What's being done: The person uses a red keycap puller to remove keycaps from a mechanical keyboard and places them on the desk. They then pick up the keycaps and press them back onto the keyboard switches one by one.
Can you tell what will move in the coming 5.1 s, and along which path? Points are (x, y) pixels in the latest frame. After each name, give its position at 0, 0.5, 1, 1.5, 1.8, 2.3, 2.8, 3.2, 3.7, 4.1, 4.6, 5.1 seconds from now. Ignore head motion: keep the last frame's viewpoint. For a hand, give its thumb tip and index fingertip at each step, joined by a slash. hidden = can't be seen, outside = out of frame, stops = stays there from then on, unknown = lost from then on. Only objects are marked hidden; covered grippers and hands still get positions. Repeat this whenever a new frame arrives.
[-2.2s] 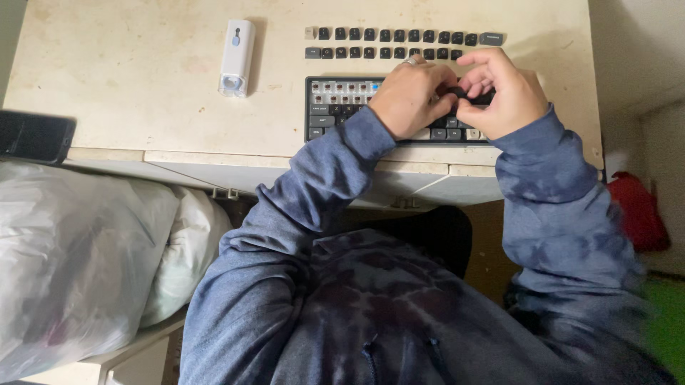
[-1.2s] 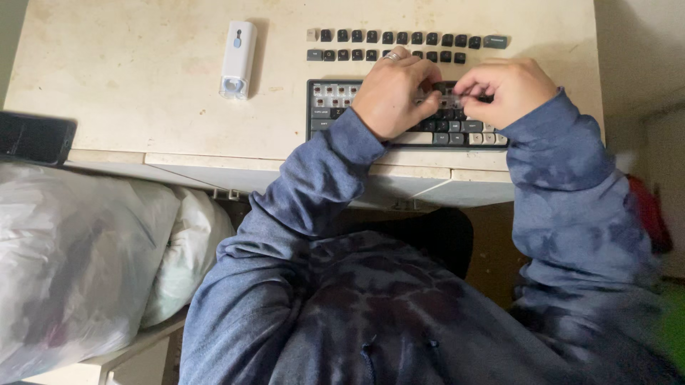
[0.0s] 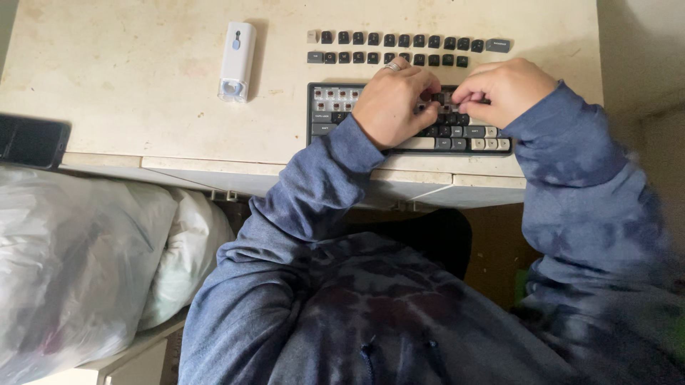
right hand: (464, 107)/(458, 100) (464, 105)/(462, 99) (457, 109)/(458, 100) (456, 109)/(463, 107) (463, 107)/(471, 106) (463, 110)/(471, 109) (461, 114)/(471, 112) (464, 108)/(472, 105) (462, 109)/(469, 106) (464, 109)/(468, 105) (461, 113)/(471, 108) (462, 112)/(465, 106)

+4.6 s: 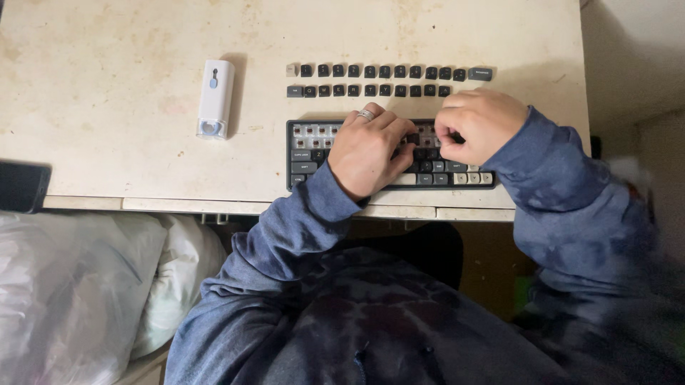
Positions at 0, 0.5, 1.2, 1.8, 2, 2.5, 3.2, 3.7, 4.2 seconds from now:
mechanical keyboard: (390, 154) (390, 154) (390, 154) (390, 154) (390, 154) (390, 154) (390, 154) (381, 148) (346, 150)
black keycap: (413, 138) (410, 137) (409, 135) (409, 141) (411, 145) (448, 101) stops
left hand: (410, 147)/(409, 134) (409, 147)/(408, 132) (409, 145)/(408, 132) (412, 143)/(410, 128) (413, 143)/(410, 131) (385, 135)/(378, 109) (382, 139)/(375, 116) (424, 195)/(419, 105) (382, 194)/(378, 109)
right hand: (445, 142)/(455, 137) (446, 142)/(449, 135) (444, 142)/(447, 138) (422, 141)/(425, 124) (424, 139)/(424, 123) (457, 92)/(457, 86) (471, 93)/(468, 85) (486, 154)/(485, 128) (508, 161)/(514, 150)

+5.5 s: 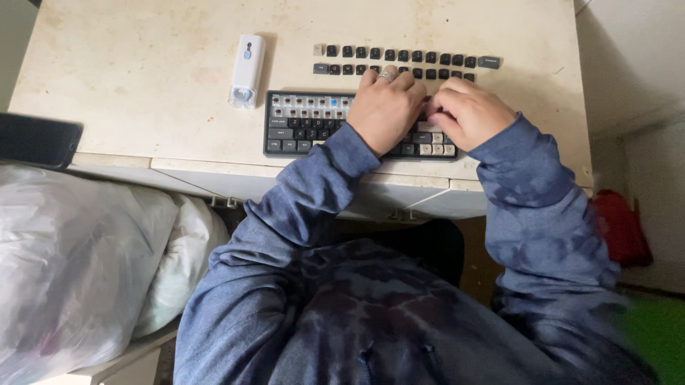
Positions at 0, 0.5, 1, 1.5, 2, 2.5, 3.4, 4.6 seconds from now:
red keycap puller: (428, 101) (427, 105) (426, 110) (424, 114) (441, 113) (448, 108) (426, 109) (426, 109)
black keycap: hidden hidden hidden hidden hidden hidden (416, 103) (469, 79)
left hand: (419, 106)/(410, 103) (406, 119)/(411, 113) (407, 119)/(411, 113) (408, 121)/(413, 113) (408, 120)/(411, 112) (410, 117)/(410, 109) (415, 104)/(408, 94) (410, 162)/(401, 92)
right hand: (434, 117)/(438, 113) (427, 124)/(433, 122) (427, 122)/(433, 114) (425, 119)/(431, 110) (430, 125)/(437, 116) (435, 116)/(441, 108) (420, 115)/(424, 99) (466, 87)/(465, 74)

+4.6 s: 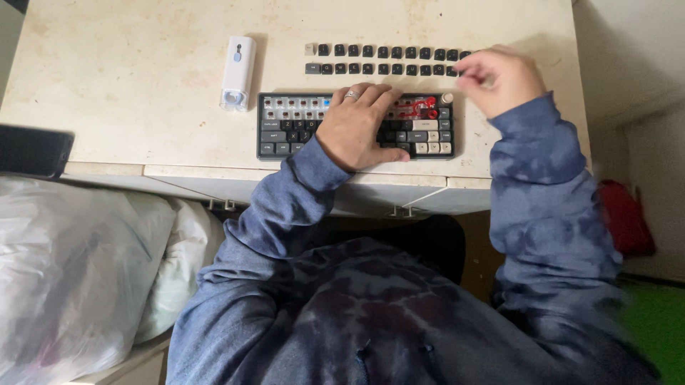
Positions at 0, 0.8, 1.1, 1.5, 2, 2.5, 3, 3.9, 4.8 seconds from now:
red keycap puller: (418, 108) (433, 111) (454, 114) (452, 105) (454, 107) (451, 104) (431, 98) (453, 103) (446, 116)
left hand: (406, 160)/(394, 89) (421, 134)/(415, 113) (421, 128)/(413, 111) (425, 124)/(413, 109) (422, 116)/(420, 109) (424, 118)/(426, 106) stops
right hand: (460, 81)/(458, 68) (435, 122)/(438, 113) (453, 120)/(459, 114) (452, 107)/(448, 99) (446, 113)/(448, 110) (445, 110)/(451, 102) (436, 98)/(439, 88) (440, 116)/(446, 103) (450, 98)/(452, 94)

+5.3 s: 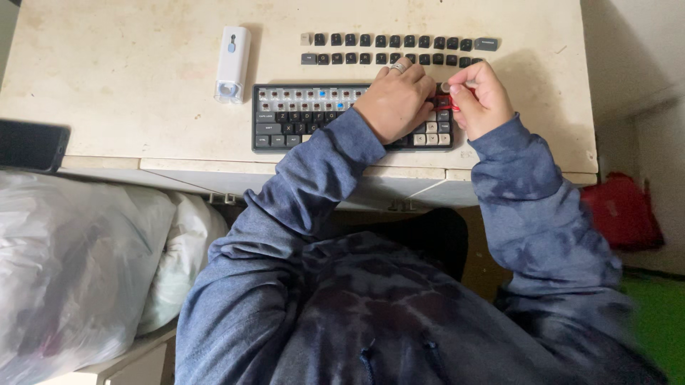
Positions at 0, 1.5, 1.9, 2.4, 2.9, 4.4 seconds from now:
red keycap puller: (449, 107) (414, 109) (416, 99) (416, 99) (416, 99) (444, 94)
wider black keycap: hidden (404, 71) (423, 87) (487, 67) (495, 65) (493, 64)
left hand: (429, 110)/(424, 94) (398, 74)/(401, 69) (416, 95)/(415, 83) (456, 142)/(439, 81) (472, 158)/(459, 118) (425, 90)/(422, 81)
right hand: (454, 87)/(456, 84) (418, 102)/(415, 96) (423, 98)/(429, 73) (486, 72)/(486, 57) (492, 71)/(491, 60) (437, 101)/(444, 99)

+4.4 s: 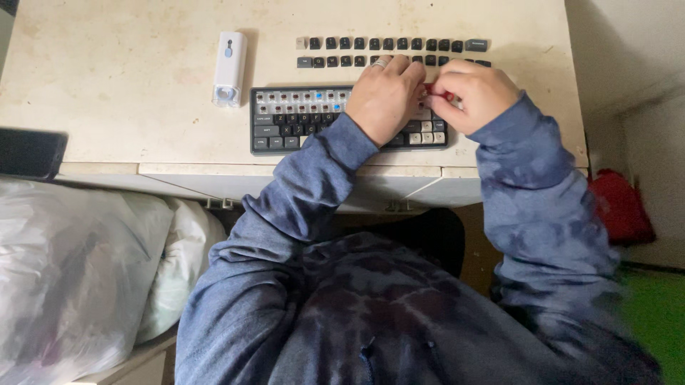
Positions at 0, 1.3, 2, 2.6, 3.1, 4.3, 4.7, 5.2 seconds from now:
red keycap puller: (437, 93) (465, 100) (444, 72) (441, 80) (450, 82) (438, 85) (435, 86) (443, 80)
left hand: (418, 89)/(414, 80) (426, 112)/(428, 99) (434, 91)/(430, 86) (430, 88)/(427, 83) (438, 96)/(435, 93) (428, 97)/(428, 91) (425, 101)/(426, 94) (425, 109)/(428, 92)
right hand: (429, 100)/(436, 97) (451, 100)/(467, 105) (449, 95)/(448, 79) (440, 99)/(446, 70) (445, 104)/(451, 82) (442, 93)/(431, 67) (440, 94)/(427, 65) (443, 80)/(440, 72)

